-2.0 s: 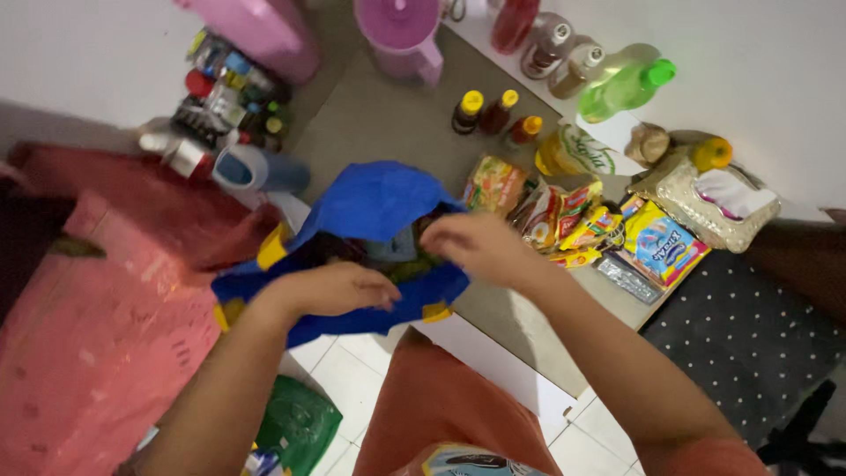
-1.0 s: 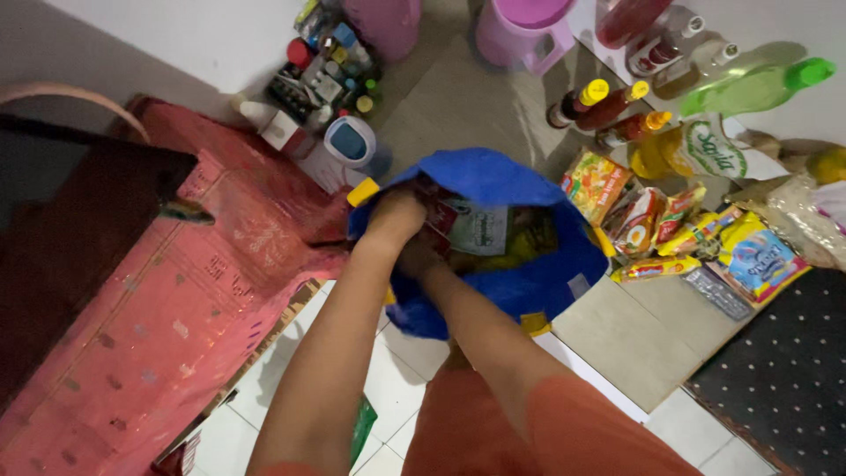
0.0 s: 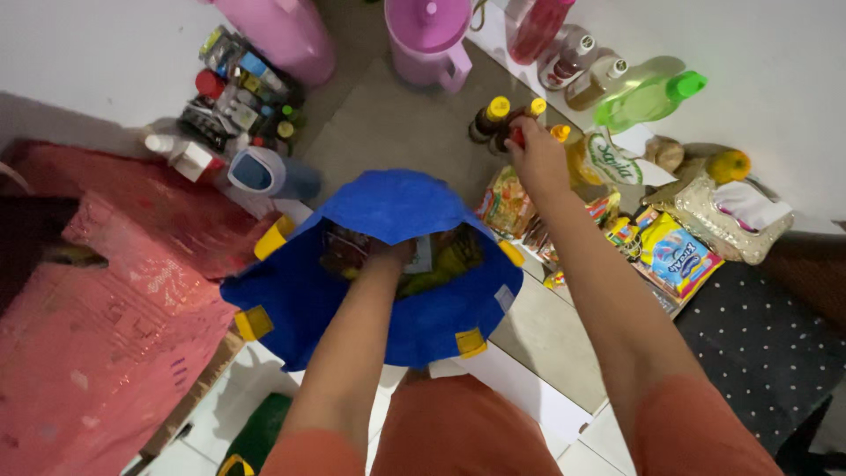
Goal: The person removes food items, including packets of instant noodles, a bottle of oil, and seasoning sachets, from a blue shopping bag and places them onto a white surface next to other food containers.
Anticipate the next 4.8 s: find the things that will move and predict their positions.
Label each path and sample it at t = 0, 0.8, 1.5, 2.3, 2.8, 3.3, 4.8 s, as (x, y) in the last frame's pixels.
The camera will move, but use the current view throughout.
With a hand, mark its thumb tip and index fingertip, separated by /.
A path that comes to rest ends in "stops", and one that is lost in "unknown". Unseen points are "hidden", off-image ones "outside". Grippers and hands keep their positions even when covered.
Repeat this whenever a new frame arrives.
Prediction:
blue shopping bag with yellow handles: (381, 271) (382, 261) (383, 263) (383, 260) (400, 259) (449, 398) (683, 457)
green and white pouch: (418, 254) (437, 273) (511, 148) (494, 148) stops
left hand: (419, 220)/(419, 193) (398, 277)/(403, 271) (410, 329)/(413, 290) (297, 299)/(282, 275) (332, 305)/(320, 267) (392, 430)/(378, 362) outside
right hand: (506, 142)/(517, 123) (474, 276)/(474, 251) (545, 162)/(550, 149) (508, 163)/(506, 151) (474, 254)/(476, 246) (552, 320)/(546, 329) (591, 394)/(593, 382)

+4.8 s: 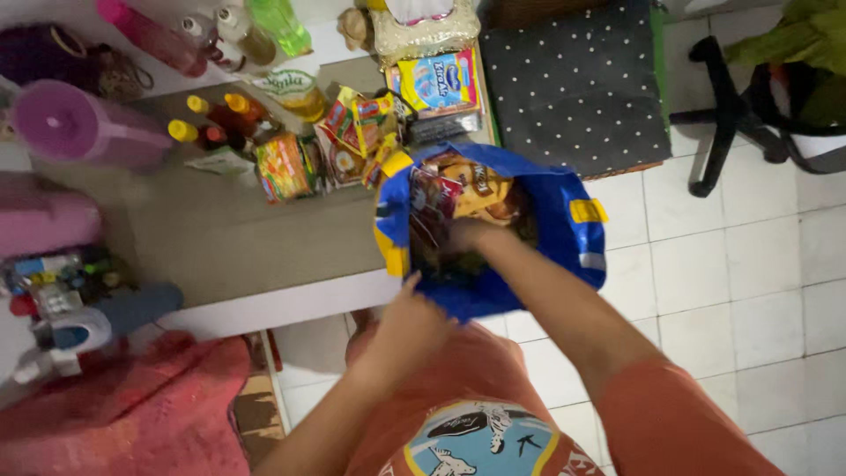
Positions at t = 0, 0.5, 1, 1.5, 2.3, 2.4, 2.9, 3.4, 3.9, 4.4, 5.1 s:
blue shopping bag with yellow handles: (489, 231) (490, 241) (482, 251) (495, 248) (456, 208) (456, 208) (456, 208) (456, 208) (489, 235) (487, 223) (498, 221)
yellow instant noodle packet: hidden hidden (425, 294) (230, 186) (291, 154) (311, 160) (331, 162) (290, 151) stops
red drink sachets: (434, 196) (434, 196) (434, 196) (434, 196) (434, 196) (434, 196) (434, 196) (434, 196) hidden hidden (319, 283)
left hand: (447, 322)/(432, 320) (419, 335)/(424, 318) (397, 295)/(406, 272) (229, 194)/(221, 176) (238, 183)/(241, 158) (256, 192)/(251, 170) (301, 194)/(288, 174) (294, 180)/(291, 164) (341, 210)/(349, 199) (351, 247)/(362, 239) (319, 292)/(308, 256)
right hand: (438, 248)/(442, 236) (439, 249)/(439, 234) (438, 269)/(437, 269) (451, 222)/(464, 210) (316, 165)/(330, 156) (333, 166)/(347, 156) (332, 167)/(350, 153) (412, 230)/(413, 235) (421, 209)/(431, 197) (426, 238)/(431, 236) (291, 303)/(272, 267)

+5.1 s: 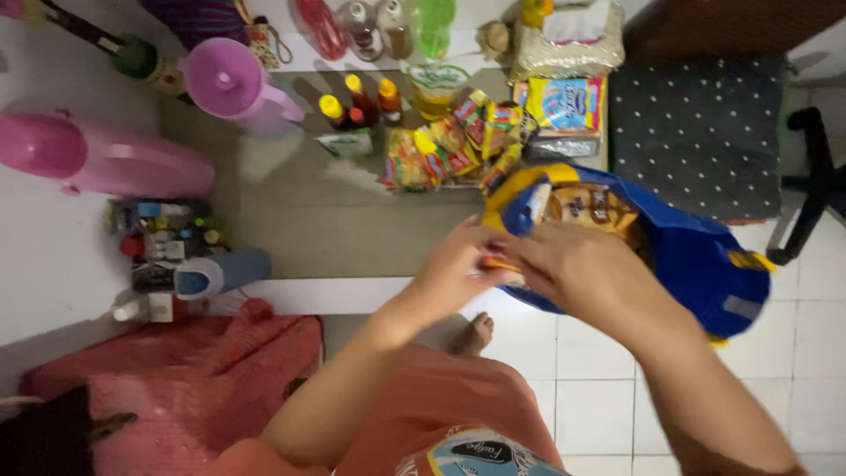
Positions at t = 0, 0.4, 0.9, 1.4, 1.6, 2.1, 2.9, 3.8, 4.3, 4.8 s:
blue shopping bag with yellow handles: (634, 251) (634, 251) (634, 251) (634, 251) (634, 251) (577, 245) (544, 231) (638, 250) stops
red drink sachets: (500, 264) (370, 193) (371, 189) (365, 169) (359, 173) stops
orange and brown Pikopi coffee packs: (588, 209) (588, 209) (588, 209) (588, 209) (588, 209) (539, 222) (587, 225) (552, 261) (412, 235) (309, 227)
left hand: (504, 273)/(502, 235) (359, 195)/(355, 185) (366, 194)/(356, 175) (376, 170)/(356, 148) (467, 170)/(474, 147) (613, 241)/(620, 203) (606, 215)/(600, 207) (506, 264)/(530, 264) (383, 236)/(405, 226) (297, 250)/(316, 234)
right hand: (519, 275)/(509, 235) (380, 193)/(382, 194) (372, 209)/(383, 189) (415, 211)/(414, 193) (553, 230)/(554, 220) (551, 315)/(548, 316) (649, 254)/(629, 250) (595, 285)/(569, 243) (442, 252)/(414, 229) (340, 225)/(333, 196)

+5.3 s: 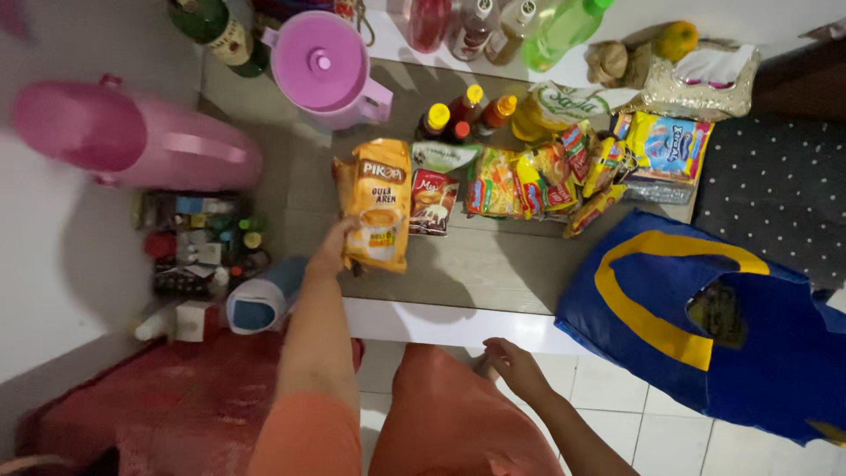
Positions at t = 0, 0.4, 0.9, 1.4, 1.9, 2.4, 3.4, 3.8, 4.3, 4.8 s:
blue shopping bag with yellow handles: (707, 324) (707, 324) (707, 324) (661, 331) (645, 331) (667, 327) (725, 329) stops
yellow-green Racik seasoning sachets: hidden hidden (702, 325) (702, 325) (702, 325) (697, 321) outside outside outside outside
left hand: (357, 223)/(365, 219) (360, 215)/(349, 206) (505, 263)/(487, 228) (588, 309)/(581, 273) (619, 317)/(615, 285) (700, 337)/(699, 307) (838, 451)/(833, 417) outside (843, 463)/(843, 420) (673, 432)/(666, 382)
right hand: (492, 356)/(486, 342) (500, 362)/(492, 344) (734, 315)/(735, 308) (632, 314)/(658, 285) (596, 323)/(596, 310) (653, 317)/(654, 311) outside outside outside (845, 421)/(835, 343)

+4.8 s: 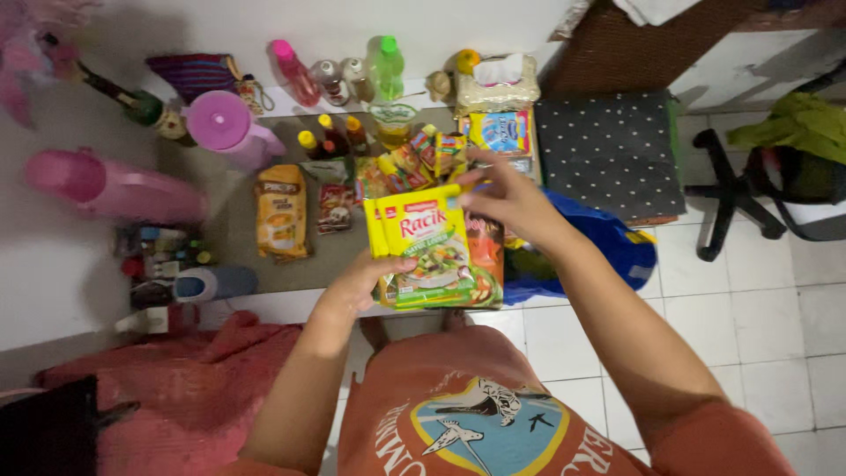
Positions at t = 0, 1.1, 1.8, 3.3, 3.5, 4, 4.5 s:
yellow-green Racik seasoning sachets: (426, 249) (336, 231) (377, 232) (385, 233) stops
yellow Palmia margarine sachet: (518, 219) (518, 219) hidden (502, 226) (518, 226) (457, 174) (304, 246)
left hand: (411, 264)/(422, 245) (341, 253)/(349, 244) (381, 246)/(370, 232) (425, 240)/(419, 224) (439, 225)/(438, 207) (457, 241)/(456, 219) (318, 280)/(318, 275)
right hand: (470, 208)/(470, 172) (348, 248)/(365, 237) (382, 250)/(409, 234) (493, 224)/(507, 200) (499, 229)/(515, 207) (495, 220)/(499, 189) (373, 276)/(373, 265)

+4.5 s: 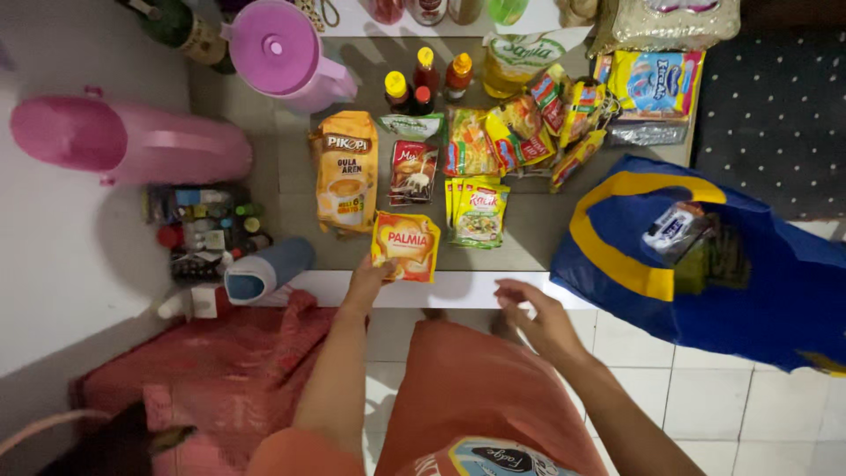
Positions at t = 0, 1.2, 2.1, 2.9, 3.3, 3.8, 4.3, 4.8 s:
blue shopping bag with yellow handles: (694, 267) (694, 267) (694, 267) (694, 267) (694, 267) (701, 274) (836, 289) (836, 289)
yellow Palmia margarine sachet: (406, 247) (476, 233) stops
orange instant noodle packet: hidden hidden outside (495, 131) stops
orange and white pudding mix pouch: hidden hidden hidden hidden hidden hidden (691, 242) (659, 283)
left hand: (397, 260)/(394, 250) (430, 274)/(414, 257) (721, 305)/(697, 258) (475, 142)/(461, 125) (472, 174)/(447, 149) (488, 238)/(470, 212) (641, 267)/(638, 239) (667, 273)/(667, 254)
right hand: (504, 305)/(500, 286) (670, 235)/(683, 220) (779, 320)/(807, 290) (540, 331)/(532, 307) (696, 278)/(676, 272) (589, 217)/(597, 212) (699, 269)/(709, 255) (665, 347)/(709, 304)

